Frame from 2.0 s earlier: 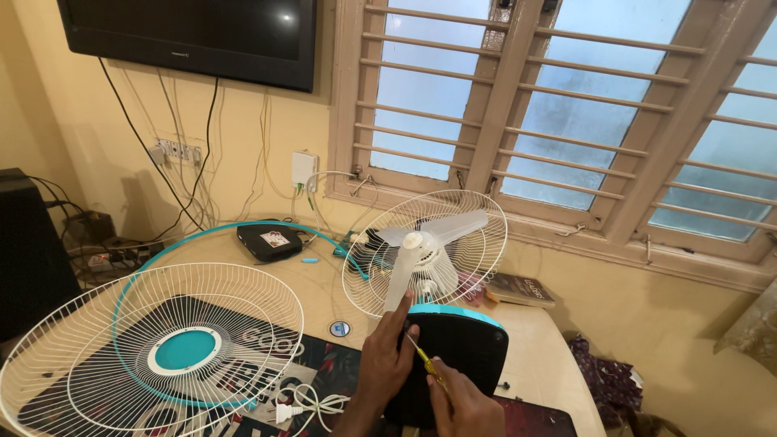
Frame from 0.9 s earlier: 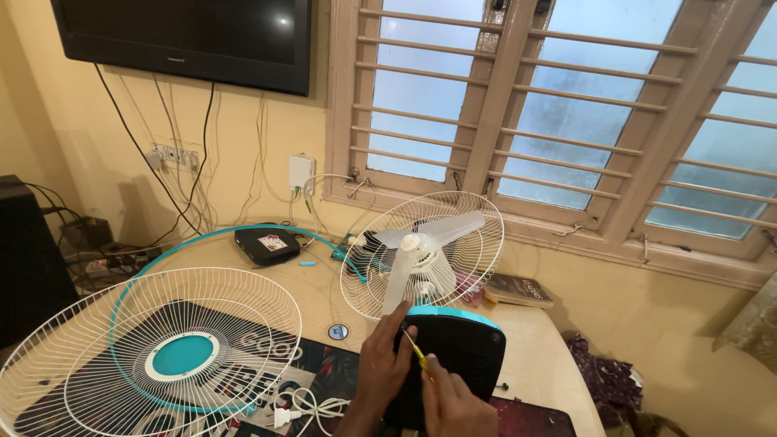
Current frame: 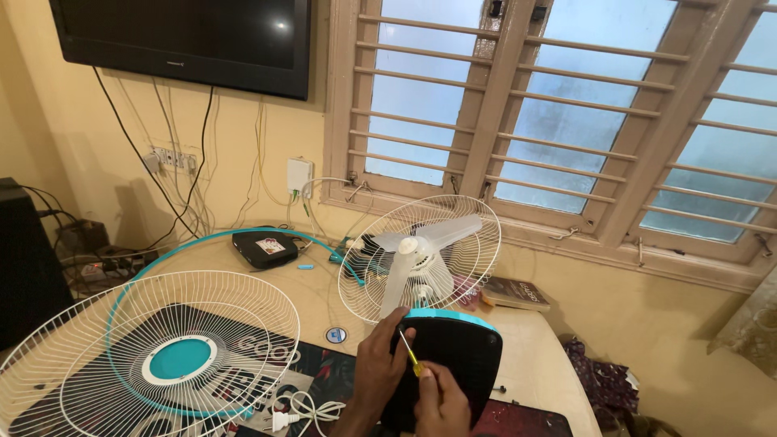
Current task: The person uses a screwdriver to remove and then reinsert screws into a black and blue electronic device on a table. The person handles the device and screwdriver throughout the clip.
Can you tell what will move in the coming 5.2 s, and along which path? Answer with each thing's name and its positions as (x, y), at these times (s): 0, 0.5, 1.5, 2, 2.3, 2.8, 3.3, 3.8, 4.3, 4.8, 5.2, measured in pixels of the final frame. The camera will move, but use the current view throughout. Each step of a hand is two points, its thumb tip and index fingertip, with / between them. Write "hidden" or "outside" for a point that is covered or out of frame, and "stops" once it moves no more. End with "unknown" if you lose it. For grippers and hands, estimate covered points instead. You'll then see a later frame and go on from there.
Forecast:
yellow-handled screwdriver: (418, 368) (425, 369) (427, 366) (428, 365) (427, 365) (419, 362) (415, 365) (419, 368) (437, 364) (429, 366) (426, 363)
right hand: (426, 370)/(418, 365) (432, 377)/(432, 375) (429, 380)/(435, 354) (431, 379)/(434, 354) (430, 378)/(434, 354) (419, 373)/(428, 350) (420, 373)/(412, 368) (429, 375)/(409, 382) (439, 379)/(446, 356) (434, 380)/(441, 363) (425, 377)/(433, 360)

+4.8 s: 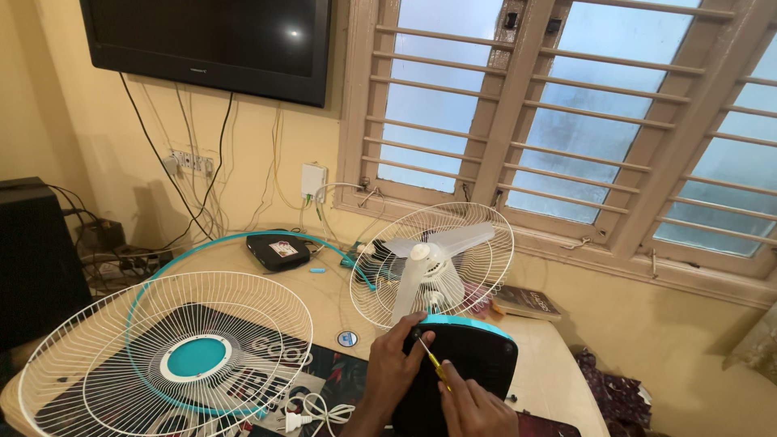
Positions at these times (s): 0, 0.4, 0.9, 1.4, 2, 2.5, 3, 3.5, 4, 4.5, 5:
yellow-handled screwdriver: (441, 371) (438, 369) (431, 363) (428, 361) (428, 360) (431, 369) (452, 377) (439, 365) (433, 362) (427, 362) (427, 366)
right hand: (446, 386)/(453, 369) (437, 382)/(445, 366) (429, 376)/(431, 346) (434, 382)/(433, 352) (428, 362)/(428, 346) (439, 372)/(426, 368) (452, 390)/(456, 372) (445, 387)/(446, 368) (442, 382)/(442, 365) (426, 387)/(431, 355) (430, 379)/(429, 358)

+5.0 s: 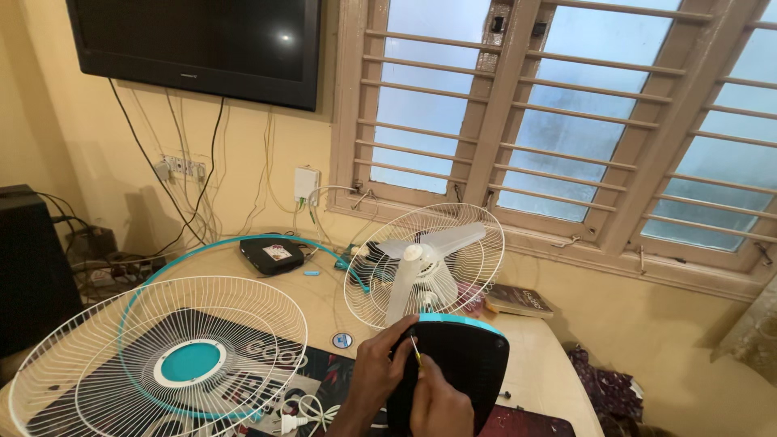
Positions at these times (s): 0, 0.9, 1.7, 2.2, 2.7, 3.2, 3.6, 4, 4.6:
yellow-handled screwdriver: (420, 363) (447, 363) (427, 360) (426, 358) (426, 357) (429, 358) (428, 357) (423, 352) (441, 368)
right hand: (423, 376)/(422, 356) (448, 368)/(447, 358) (435, 383)/(431, 357) (433, 383)/(430, 356) (433, 384)/(428, 356) (434, 386)/(427, 350) (431, 377)/(424, 347) (423, 364)/(424, 345) (439, 367)/(442, 357)

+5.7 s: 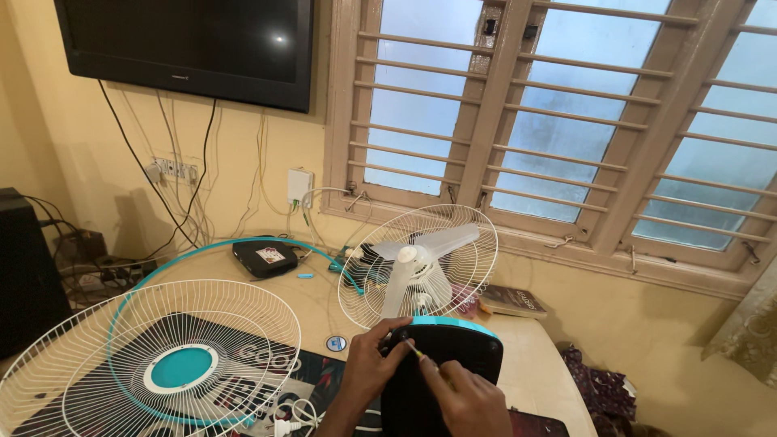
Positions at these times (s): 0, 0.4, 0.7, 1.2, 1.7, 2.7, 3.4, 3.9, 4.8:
right hand: (441, 385)/(425, 357) (435, 377)/(426, 347) (426, 371)/(424, 348) (414, 372)/(419, 354) (423, 374)/(417, 368) (432, 380)/(425, 352) stops

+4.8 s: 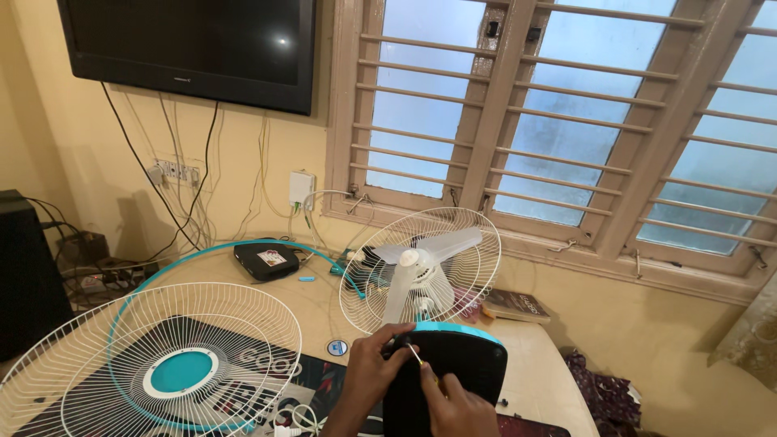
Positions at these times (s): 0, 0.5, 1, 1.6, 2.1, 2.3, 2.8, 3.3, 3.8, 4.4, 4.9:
yellow-handled screwdriver: (425, 368) (424, 368) (424, 369) (420, 364) (420, 365) (420, 369) (429, 383) (423, 366) (421, 366) (417, 363) (421, 369)
right hand: (435, 391)/(426, 362) (436, 391)/(427, 366) (438, 393)/(427, 367) (427, 388)/(422, 355) (423, 370)/(425, 367) (420, 367)/(414, 369) (430, 392)/(428, 362) (433, 393)/(425, 361) (435, 398)/(423, 365) (426, 398)/(418, 351) (425, 382)/(424, 360)

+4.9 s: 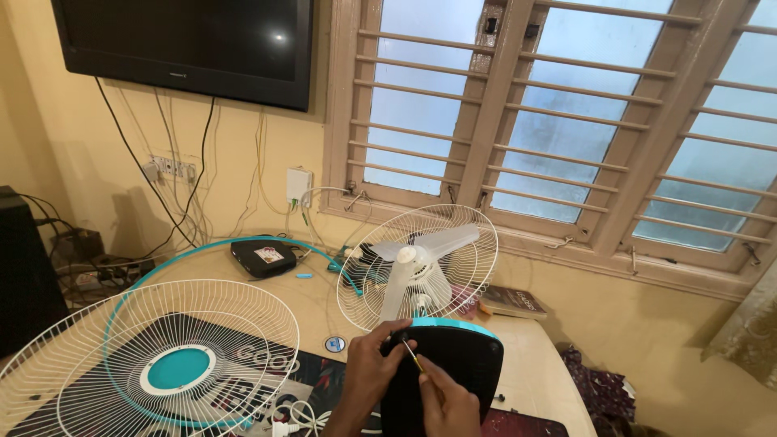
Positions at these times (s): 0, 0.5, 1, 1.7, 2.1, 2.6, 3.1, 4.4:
yellow-handled screwdriver: (420, 367) (432, 380) (425, 364) (416, 363) (413, 374) (412, 377) (417, 383) (422, 362)
right hand: (424, 379)/(423, 357) (433, 388)/(431, 367) (435, 392)/(426, 356) (418, 396)/(417, 357) (416, 385)/(414, 365) (420, 385)/(400, 376) (427, 385)/(406, 376) (433, 388)/(423, 353)

